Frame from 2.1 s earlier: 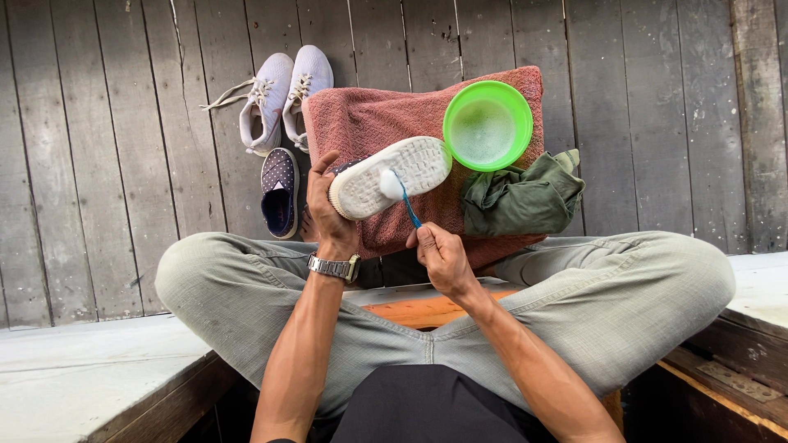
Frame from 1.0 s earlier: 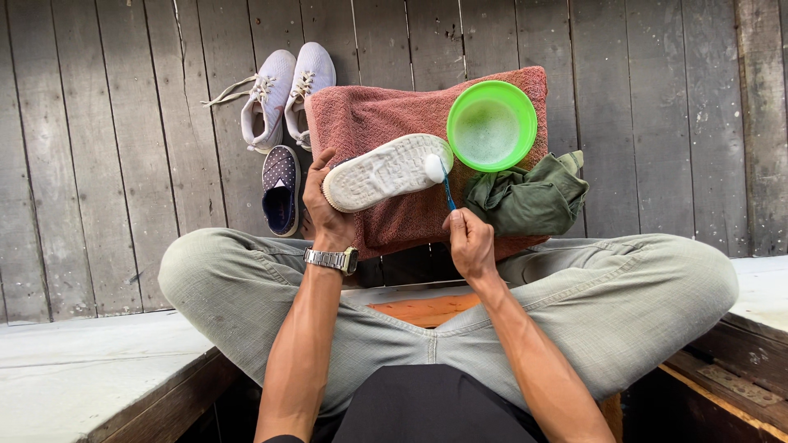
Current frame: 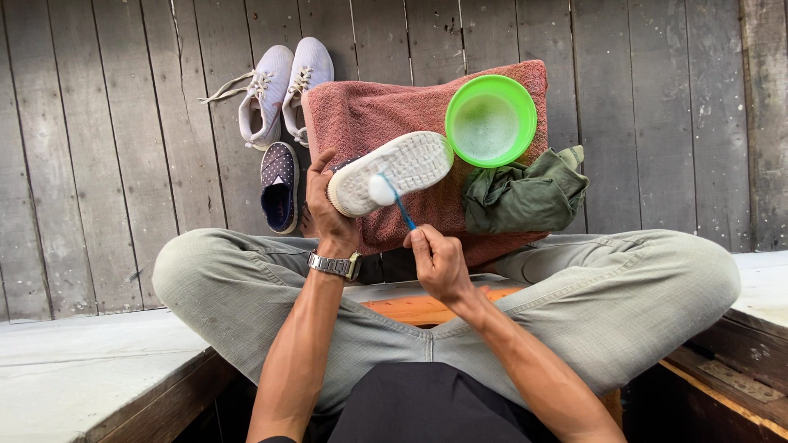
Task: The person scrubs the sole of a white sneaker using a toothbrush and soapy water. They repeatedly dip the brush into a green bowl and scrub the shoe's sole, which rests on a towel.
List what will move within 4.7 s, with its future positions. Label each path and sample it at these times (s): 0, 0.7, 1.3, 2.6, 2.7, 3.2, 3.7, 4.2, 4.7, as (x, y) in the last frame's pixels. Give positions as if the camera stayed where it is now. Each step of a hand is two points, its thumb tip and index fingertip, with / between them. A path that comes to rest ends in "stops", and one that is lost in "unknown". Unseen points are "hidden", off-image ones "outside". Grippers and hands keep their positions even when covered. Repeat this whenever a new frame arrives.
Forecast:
blue toothbrush: (401, 207) (406, 196) (406, 205) (579, 82) (563, 86) (549, 101) (555, 105) (585, 103) (523, 146)
right hand: (416, 230)/(404, 246) (422, 221)/(411, 237) (420, 230)/(407, 245) (588, 98)/(578, 113) (575, 102)/(563, 113) (558, 119)/(551, 130) (563, 127)/(561, 136) (592, 125)/(589, 130) (541, 162)/(546, 169)

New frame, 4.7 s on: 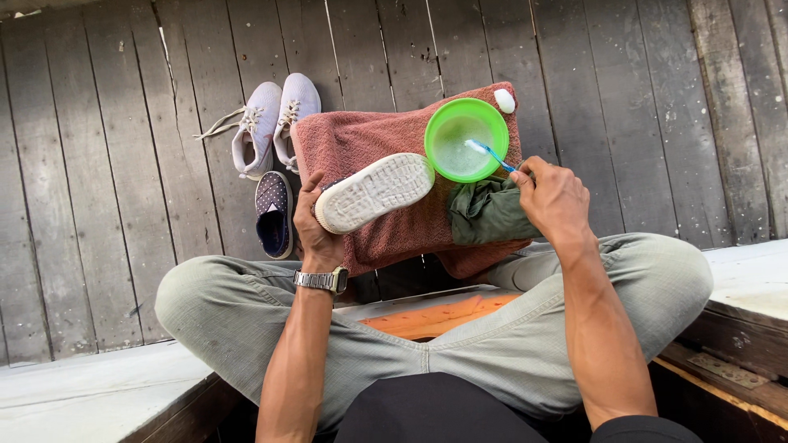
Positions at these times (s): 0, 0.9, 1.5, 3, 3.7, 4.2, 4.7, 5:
navy polka-dot shoe with white sole: (374, 192) (344, 209) (336, 208) (364, 199) stops
blue toothbrush: (499, 160) (494, 142) (490, 141) (472, 159) (479, 153) (483, 150) (468, 158) (467, 160)
left hand: (319, 194)/(320, 172) (285, 193)/(288, 177) (282, 194)/(279, 171) (308, 195)/(308, 168) stops
right hand: (516, 173)/(522, 180) (513, 158)/(514, 157) (509, 159)/(512, 158) (494, 180)/(498, 174) (502, 175)/(507, 171) (499, 174)/(504, 173) (488, 181)/(494, 178) (488, 184)/(494, 181)

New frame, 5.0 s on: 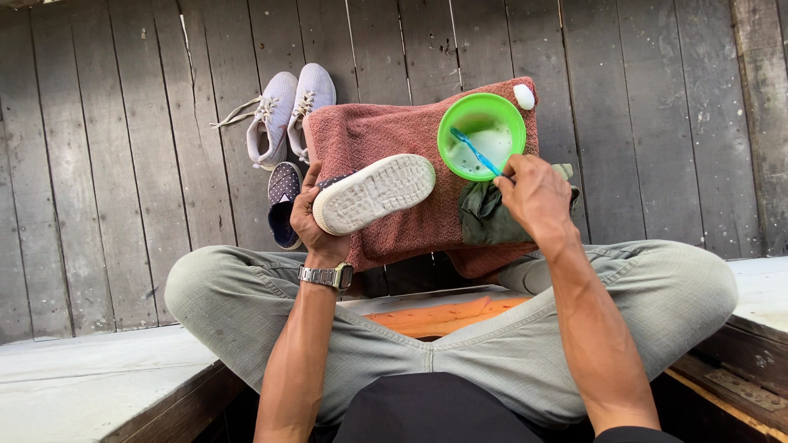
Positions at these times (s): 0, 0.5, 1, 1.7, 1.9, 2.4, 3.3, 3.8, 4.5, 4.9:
blue toothbrush: (480, 156) (498, 144) (504, 150) (524, 157) (527, 163) (526, 151) (394, 215) (383, 227) (400, 217) (407, 215)
left hand: (316, 192)/(316, 165) (317, 192)/(317, 165) (317, 190)/(318, 164) (318, 190)/(318, 164) (317, 189)/(317, 163) (318, 188)/(319, 163) (323, 195)/(321, 172) (324, 197)/(323, 177) (328, 200)/(327, 179) (333, 199)/(332, 181)
right hand: (501, 182)/(507, 179) (515, 171)/(520, 169) (528, 182)/(531, 173) (553, 180)/(557, 176) (559, 186)/(563, 181) (557, 175)/(551, 174) (414, 237)/(416, 243) (403, 253)/(405, 254) (418, 244)/(421, 248) (432, 240)/(424, 242)

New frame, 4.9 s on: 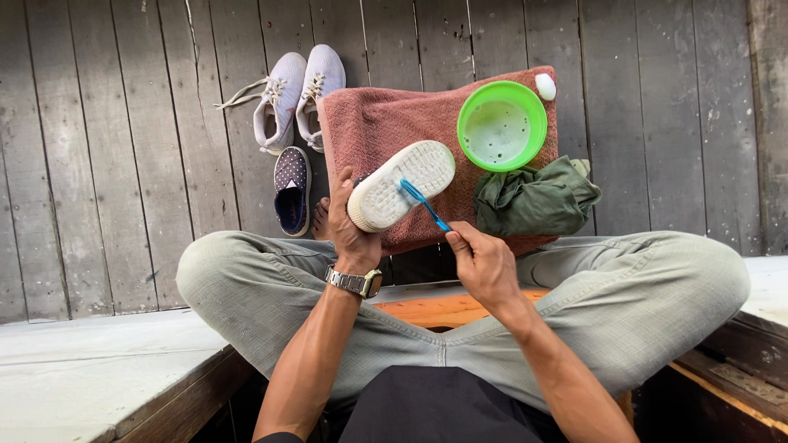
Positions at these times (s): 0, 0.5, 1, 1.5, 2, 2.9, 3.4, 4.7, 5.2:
navy polka-dot shoe with white sole: (401, 186) (405, 191) (419, 182) (419, 178) (419, 187) (414, 185) (413, 178) stops
blue toothbrush: (428, 207) (447, 197) (450, 186) (446, 183) (446, 200) (444, 196) (432, 208) (424, 213) (433, 196)
left hand: (350, 188)/(348, 169) (366, 180)/(383, 187) (386, 171)/(396, 179) (383, 173)/(398, 171) (380, 189)/(396, 184) (377, 185)/(390, 183) (378, 182)/(391, 177) (369, 189)/(381, 179) (370, 185)/(386, 175)
right hand: (454, 233)/(445, 234) (477, 208)/(479, 219) (473, 203)/(476, 219) (466, 201)/(475, 215) (465, 216)/(473, 226) (463, 212)/(470, 224) (453, 222)/(463, 232) (445, 226)/(458, 239) (449, 214)/(461, 225)

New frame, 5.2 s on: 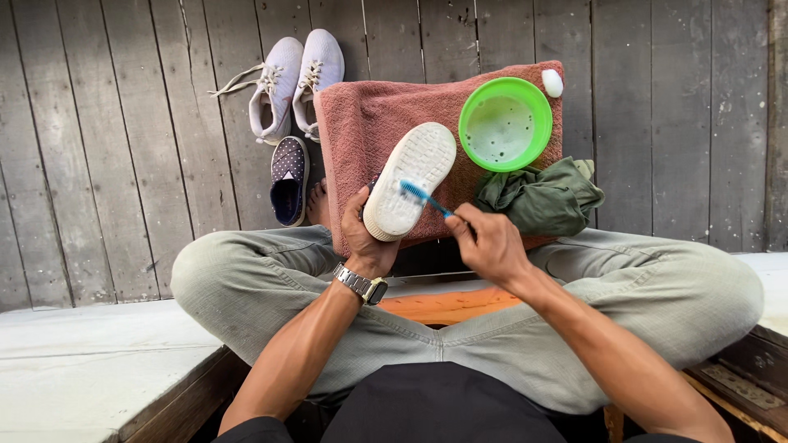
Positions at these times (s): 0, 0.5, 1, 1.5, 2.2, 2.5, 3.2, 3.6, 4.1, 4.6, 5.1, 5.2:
blue toothbrush: (432, 201) (421, 220) (436, 199) (420, 217) (427, 212) (422, 217) (415, 225) (419, 219) (437, 194) (416, 225) (433, 199) (424, 210)
right hand: (448, 219)/(460, 230) (441, 234)/(452, 244) (451, 216)/(460, 226) (441, 230)/(453, 239) (448, 223)/(459, 237) (445, 229)/(459, 240) (438, 236)/(450, 247) (439, 233)/(454, 243) (454, 214)/(467, 222) (436, 241)/(447, 248) (450, 217)/(462, 228) (442, 229)/(457, 239)

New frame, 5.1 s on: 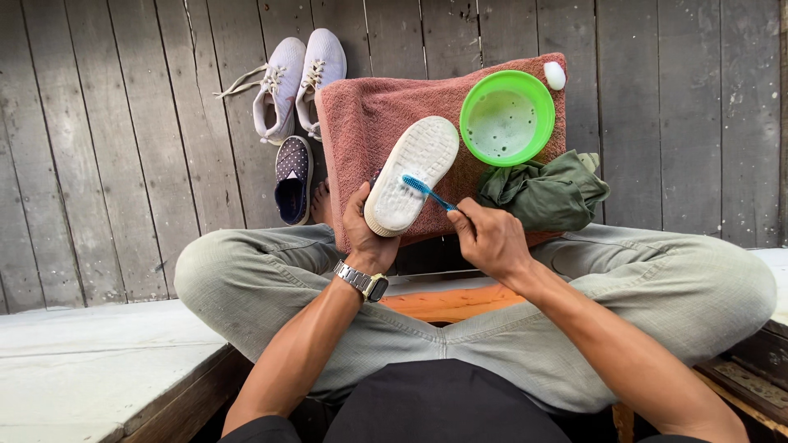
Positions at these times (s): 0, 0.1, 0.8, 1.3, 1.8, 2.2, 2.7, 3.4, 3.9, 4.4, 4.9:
blue toothbrush: (433, 196) (425, 207) (431, 203) (422, 221) (434, 193) (429, 201) (412, 222) (414, 217) (433, 195) (418, 221) (431, 198)
right hand: (450, 214)/(464, 224) (443, 225)/(458, 235) (447, 224)/(462, 233) (443, 239)/(453, 247) (450, 212)/(463, 223) (447, 217)/(462, 228) (435, 236)/(451, 243) (437, 227)/(452, 234) (450, 210)/(465, 219) (440, 234)/(454, 244) (448, 215)/(462, 224)

